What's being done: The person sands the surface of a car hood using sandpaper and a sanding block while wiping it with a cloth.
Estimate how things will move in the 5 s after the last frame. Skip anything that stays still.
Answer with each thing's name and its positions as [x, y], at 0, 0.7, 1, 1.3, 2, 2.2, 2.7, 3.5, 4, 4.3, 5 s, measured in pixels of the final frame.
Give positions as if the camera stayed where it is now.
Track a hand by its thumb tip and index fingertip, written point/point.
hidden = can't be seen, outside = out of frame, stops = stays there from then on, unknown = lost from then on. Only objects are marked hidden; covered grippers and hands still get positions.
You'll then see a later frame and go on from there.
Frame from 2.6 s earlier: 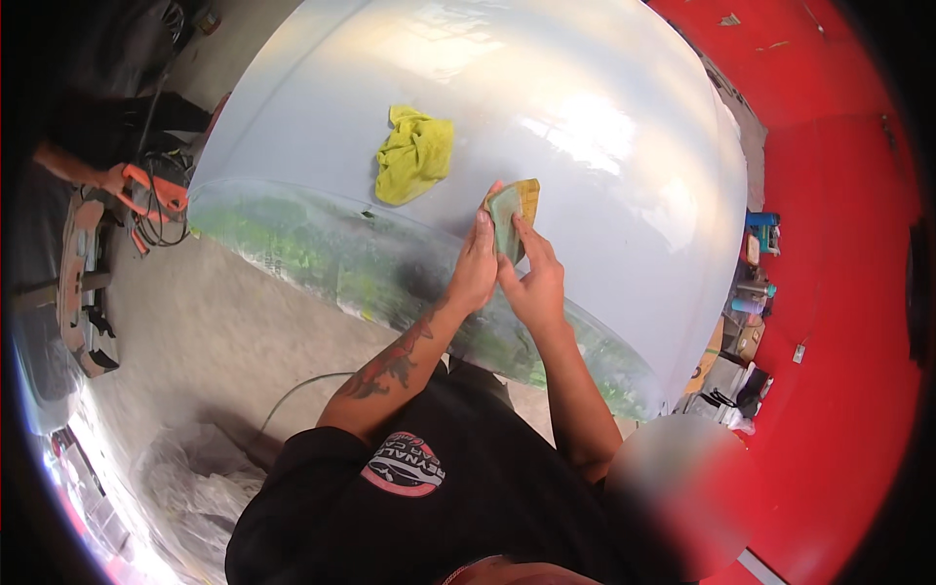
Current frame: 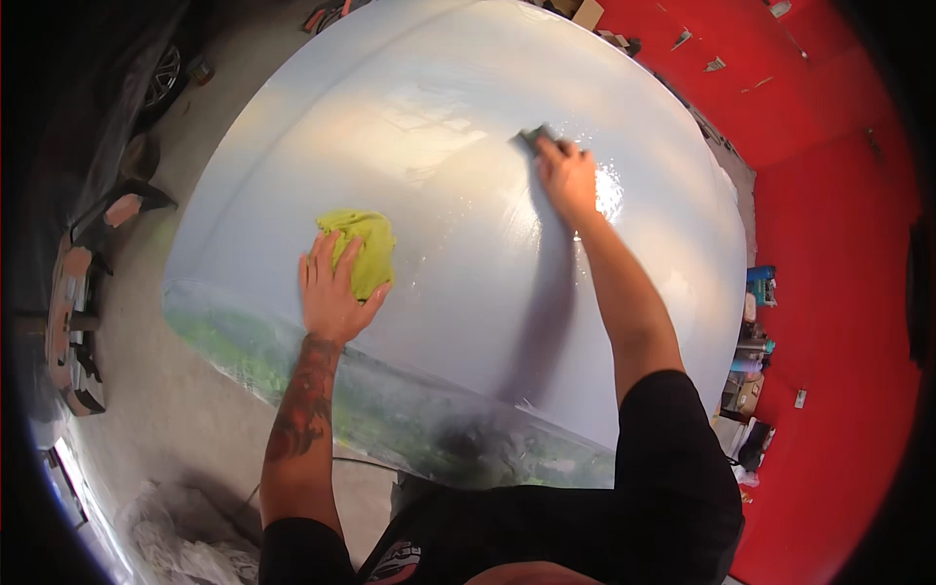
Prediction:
sanding block wrapped in sandpaper: [540, 143] [508, 206] [552, 170] [484, 335] [593, 251] [618, 214] [586, 171] [442, 309] [574, 398] [425, 320] [392, 310]
right hand: [523, 191]/[521, 171] [506, 239]/[500, 213] [551, 196]/[551, 176] [499, 343]/[492, 321] [593, 277]/[597, 255] [605, 237]/[615, 217] [576, 194]/[580, 174] [455, 323]/[442, 297] [566, 415]/[562, 394] [447, 357]/[429, 336] [410, 351]/[397, 329]

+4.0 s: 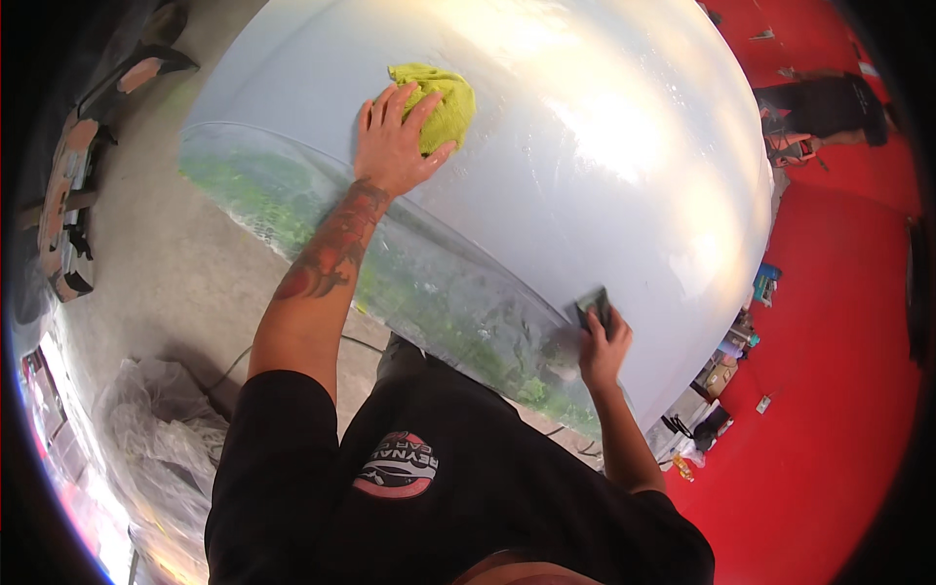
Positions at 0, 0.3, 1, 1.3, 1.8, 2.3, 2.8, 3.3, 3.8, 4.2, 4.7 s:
yellow-green cloth: [437, 104] [436, 104] [425, 102] [426, 98] [419, 96] stops
sanding block wrapped in sandpaper: [594, 310] [473, 195] [444, 177] [628, 336] [625, 328] [638, 363] [634, 412] [643, 382] [662, 331] [683, 323] [660, 288]
left hand: [445, 141]/[437, 94] [445, 140]/[437, 94] [431, 133]/[426, 87] [429, 129]/[423, 84] [421, 119]/[414, 77] [418, 118]/[411, 76] [414, 115]/[408, 74] [410, 117]/[404, 76] [414, 126]/[410, 81] stops
right hand: [581, 325]/[585, 302] [485, 237]/[474, 212] [453, 222]/[445, 197] [611, 344]/[629, 331] [606, 345]/[625, 340] [625, 373]/[640, 374] [621, 396]/[629, 403] [625, 375]/[639, 378] [642, 333]/[660, 333] [664, 321]/[678, 321] [641, 301]/[658, 295]

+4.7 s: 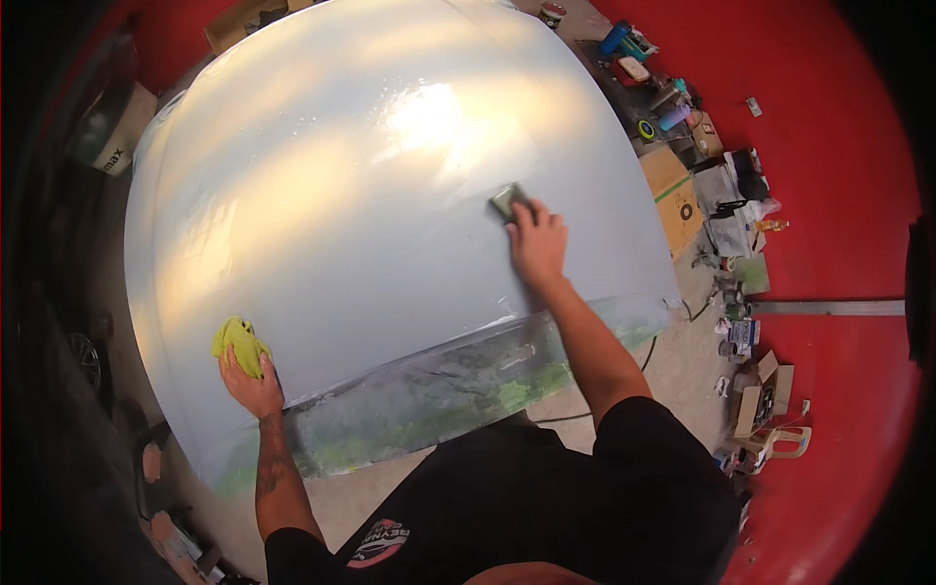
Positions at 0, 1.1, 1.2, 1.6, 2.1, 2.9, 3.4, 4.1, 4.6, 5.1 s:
sanding block wrapped in sandpaper: [510, 203] [383, 147] [371, 182] [320, 173] [293, 168] [300, 310] [307, 255] [355, 277] [397, 304] [385, 281]
right hand: [512, 231]/[517, 209] [394, 170]/[390, 151] [383, 206]/[376, 184] [340, 196]/[327, 178] [310, 185]/[302, 168] [323, 307]/[303, 298] [331, 266]/[311, 250] [381, 273]/[359, 262] [419, 296]/[397, 282] [411, 287]/[398, 268]

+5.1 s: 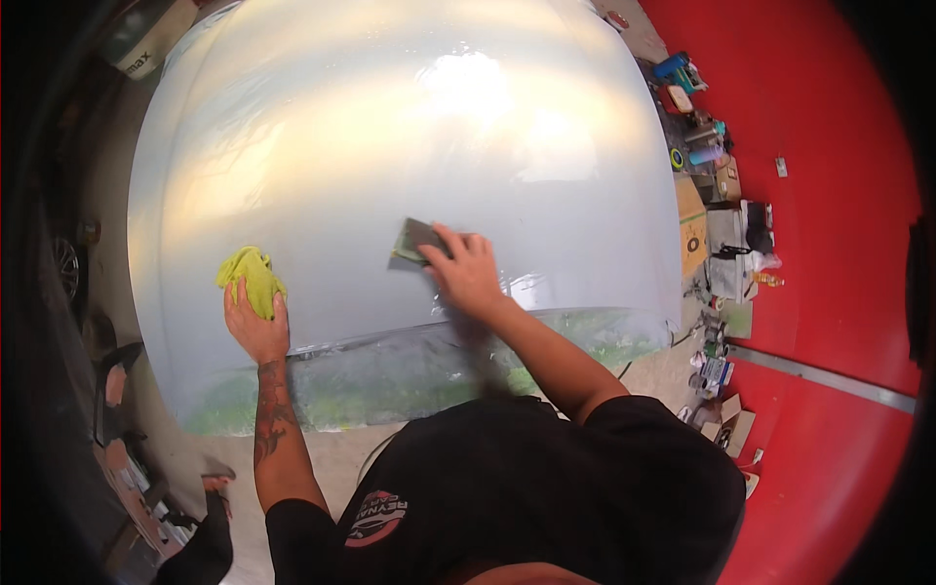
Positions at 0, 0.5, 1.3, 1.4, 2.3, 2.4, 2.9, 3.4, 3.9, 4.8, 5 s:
yellow-green cloth: [252, 279] [252, 279] [274, 267] [275, 269] [294, 283] [294, 283] [294, 283] [294, 283] [294, 283] [286, 270] [278, 276]
sanding block wrapped in sandpaper: [420, 243] [404, 245] [572, 255] [620, 262] [641, 274] [641, 273] [622, 224] [608, 170] [614, 161] [554, 196] [599, 182]
left hand: [276, 296]/[242, 275] [272, 291]/[236, 271] [291, 281]/[258, 239] [291, 277]/[261, 235] [491, 339]/[492, 293] [504, 339]/[505, 294] [463, 343]/[456, 295] [430, 318]/[395, 280] [520, 320]/[514, 273] [317, 290]/[288, 256] [296, 307]/[255, 274]
right hand: [444, 254]/[437, 233] [436, 255]/[435, 236] [560, 280]/[573, 262] [600, 274]/[616, 261] [630, 288]/[642, 278] [627, 289]/[639, 277] [610, 246]/[619, 229] [597, 196]/[604, 179] [603, 184]/[612, 168] [550, 221]/[552, 197] [578, 195]/[587, 173]

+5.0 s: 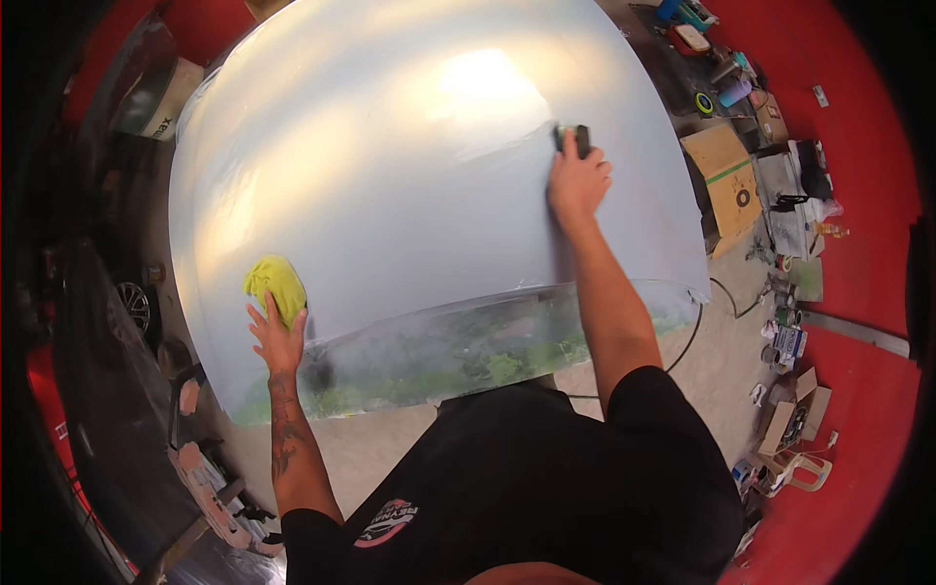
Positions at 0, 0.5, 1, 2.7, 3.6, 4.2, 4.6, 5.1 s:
yellow-green cloth: [275, 290] [255, 292] [253, 290] [250, 290] [252, 290] [251, 290] [250, 290] [245, 297]
sanding block wrapped in sandpaper: [572, 142] [574, 165] [348, 222] [282, 131] [442, 12] [331, 70] [301, 211] [328, 269]
left hand: [303, 313]/[267, 290] [274, 313]/[251, 294] [279, 298]/[252, 288] [276, 312]/[250, 299] [276, 316]/[251, 302] [278, 313]/[251, 299] [280, 309]/[253, 296] [281, 298]/[256, 287]
right hand: [551, 161]/[556, 135] [554, 182]/[560, 156] [367, 241]/[348, 223] [301, 143]/[289, 131] [418, 25]/[426, 10] [335, 93]/[322, 81] [330, 211]/[305, 208] [352, 259]/[325, 258]

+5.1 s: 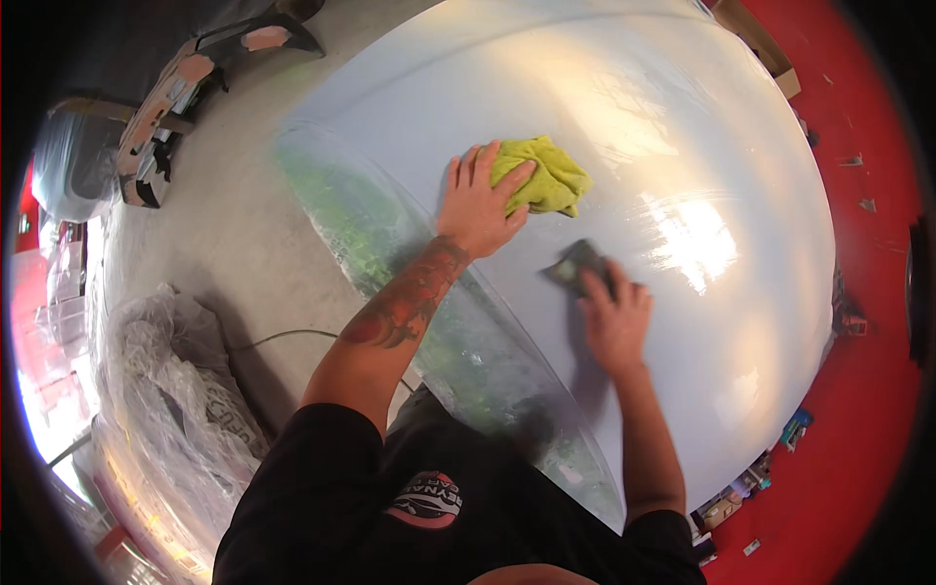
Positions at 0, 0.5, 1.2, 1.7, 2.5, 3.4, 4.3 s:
sanding block wrapped in sandpaper: [579, 268] [560, 291] [688, 228] [661, 231] [562, 288] [611, 318] [703, 295]
right hand: [598, 298]/[598, 268] [583, 310]/[586, 280] [676, 253]/[688, 230] [649, 260]/[651, 232] [569, 305]/[570, 275] [618, 335]/[632, 313] [687, 326]/[704, 308]

